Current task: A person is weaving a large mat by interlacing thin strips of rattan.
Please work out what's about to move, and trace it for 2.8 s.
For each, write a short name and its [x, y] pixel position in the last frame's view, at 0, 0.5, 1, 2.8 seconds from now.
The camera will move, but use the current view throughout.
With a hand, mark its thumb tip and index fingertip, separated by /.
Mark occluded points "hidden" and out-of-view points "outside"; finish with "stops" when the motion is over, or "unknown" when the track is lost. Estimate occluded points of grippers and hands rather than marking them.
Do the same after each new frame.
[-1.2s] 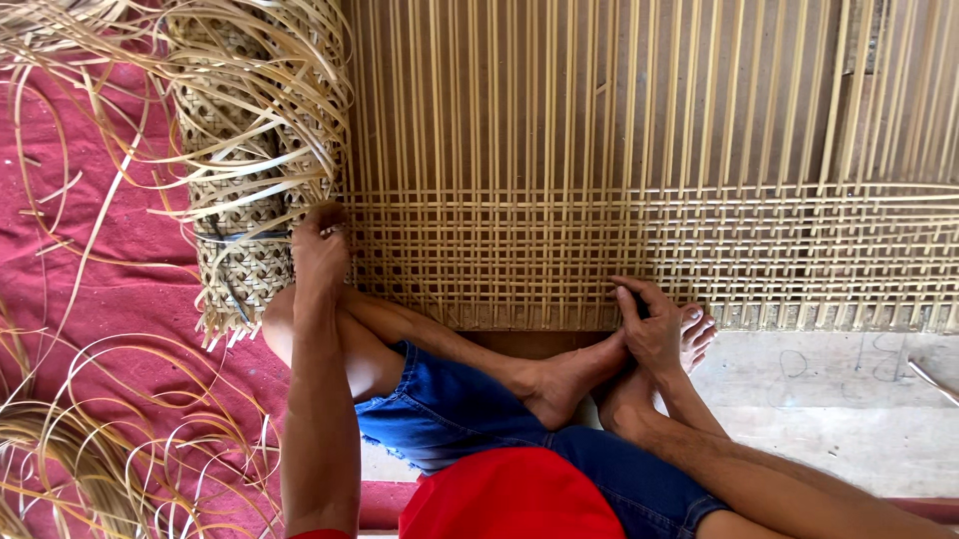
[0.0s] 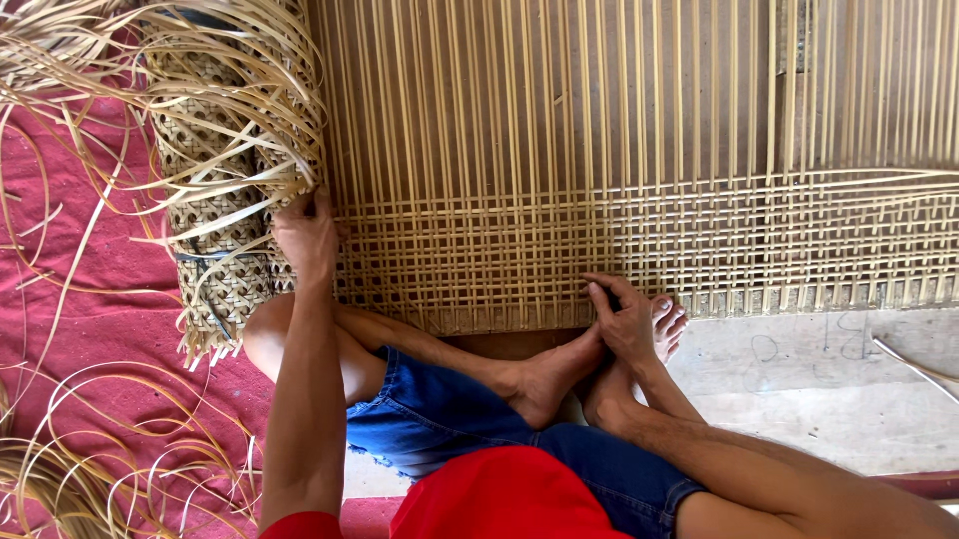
long thin rattan strips: hidden [334, 175] [410, 174] hidden
left hand: [332, 191]/[329, 197] [353, 207]/[356, 217] [570, 278]/[567, 278] unknown
right hand: [591, 283]/[582, 274] [594, 283]/[585, 274] [620, 269]/[588, 255] unknown

